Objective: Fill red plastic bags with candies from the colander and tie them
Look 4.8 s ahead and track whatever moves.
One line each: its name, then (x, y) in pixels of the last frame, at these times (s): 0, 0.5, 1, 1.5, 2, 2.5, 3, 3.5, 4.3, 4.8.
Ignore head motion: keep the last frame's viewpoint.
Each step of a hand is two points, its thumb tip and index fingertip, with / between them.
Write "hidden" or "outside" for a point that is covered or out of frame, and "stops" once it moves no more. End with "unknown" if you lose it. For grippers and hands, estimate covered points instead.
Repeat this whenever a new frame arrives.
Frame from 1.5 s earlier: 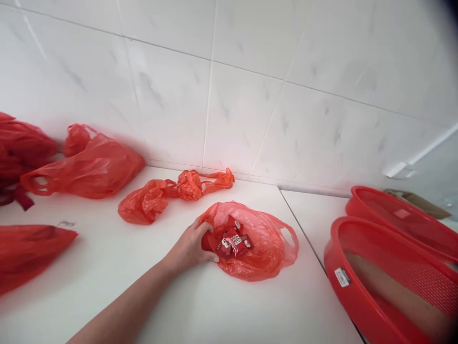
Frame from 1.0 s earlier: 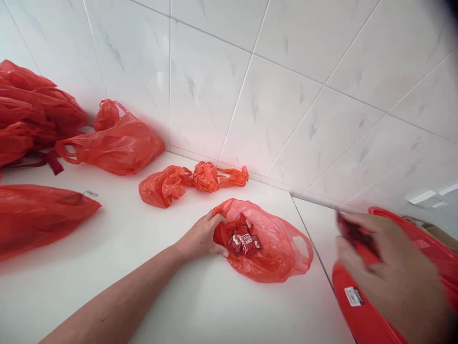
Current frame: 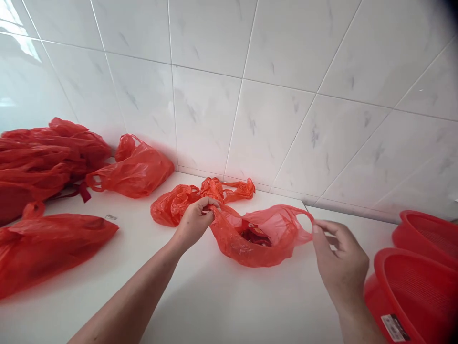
red plastic bag: (256, 235) (255, 217) (269, 231) (282, 242) (273, 242) (265, 246) (266, 239) (277, 243) (154, 247) (86, 258)
left hand: (213, 214)/(219, 210) (211, 174)/(206, 181) (248, 171)/(241, 186) (279, 221)/(291, 212) (265, 213)/(265, 218) (263, 221)/(264, 224) (241, 234)/(243, 244) (268, 245)/(270, 222) (134, 243)/(159, 237) (154, 218)/(164, 190)
right hand: (312, 227)/(313, 222) (339, 203)/(339, 209) (347, 196)/(324, 204) (289, 200)/(281, 219) (297, 208)/(270, 215) (277, 219)/(265, 210) (291, 212)/(283, 206) (291, 218)/(286, 218) (284, 224)/(280, 223) (282, 224)/(279, 224)

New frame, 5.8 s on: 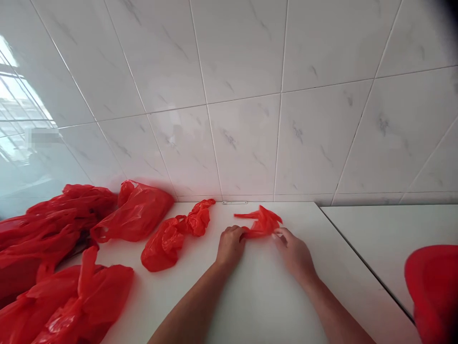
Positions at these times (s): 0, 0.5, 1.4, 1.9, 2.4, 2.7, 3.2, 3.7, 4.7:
red plastic bag: (260, 224) (257, 237) (264, 237) (257, 230) (256, 233) (252, 242) (257, 230) (256, 227) (261, 246)
left hand: (242, 239)/(249, 236) (251, 249)/(251, 231) (234, 233)/(234, 239) (235, 230)/(237, 232) (248, 245)/(245, 228) (239, 248)/(243, 225) (239, 240)/(238, 233) (240, 234)/(243, 232) (244, 247)/(250, 245)
right hand: (274, 236)/(274, 233) (269, 237)/(270, 243) (288, 232)/(285, 236) (308, 228)/(305, 223) (259, 249)/(257, 247) (267, 257)/(264, 259) (275, 237)/(270, 232) (287, 225)/(282, 216) unknown

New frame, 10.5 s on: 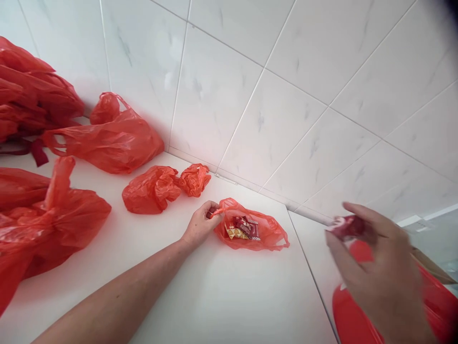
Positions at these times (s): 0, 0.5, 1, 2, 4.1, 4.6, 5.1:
red plastic bag: (249, 227) (235, 225) (253, 217) (455, 330) (295, 276) (231, 232) outside
handful of wrapped candies: (346, 226) (225, 223) hidden hidden hidden hidden hidden
left hand: (221, 214)/(221, 213) (219, 210)/(219, 212) (208, 183)/(207, 186) (317, 223)/(305, 217) (280, 291)/(286, 246) (198, 220)/(212, 215) (88, 183)/(92, 160)
right hand: (329, 236)/(345, 209) (279, 230)/(295, 221) (310, 212)/(308, 215) (303, 235)/(287, 242) unknown

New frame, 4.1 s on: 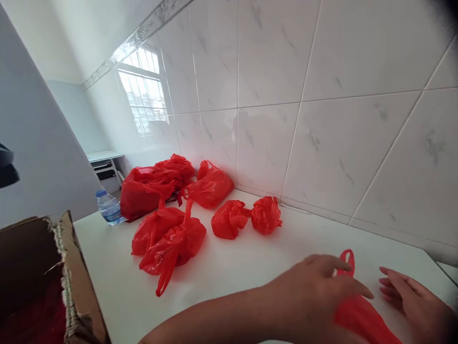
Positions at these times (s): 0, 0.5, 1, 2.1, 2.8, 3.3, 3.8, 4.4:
red plastic bag: (361, 315) (271, 247) (159, 224) (179, 203) stops
red plastic bag: (266, 215) (266, 215) (266, 215) (321, 246) (317, 238) (327, 262) (307, 264) (314, 256)
left hand: outside/(381, 296) (258, 241)/(270, 239) (198, 212)/(199, 200) (324, 271)/(312, 256) (295, 242)/(289, 236) (308, 245)/(327, 251) (308, 245)/(305, 246) (283, 230)/(280, 224)

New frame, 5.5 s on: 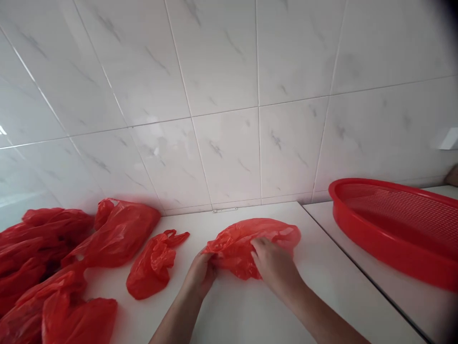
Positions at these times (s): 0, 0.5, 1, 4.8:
red plastic bag: (249, 247) (235, 267) (239, 276) (255, 272)
right hand: (259, 252)/(252, 248) (253, 279)/(244, 274) (274, 264)/(264, 255) unknown

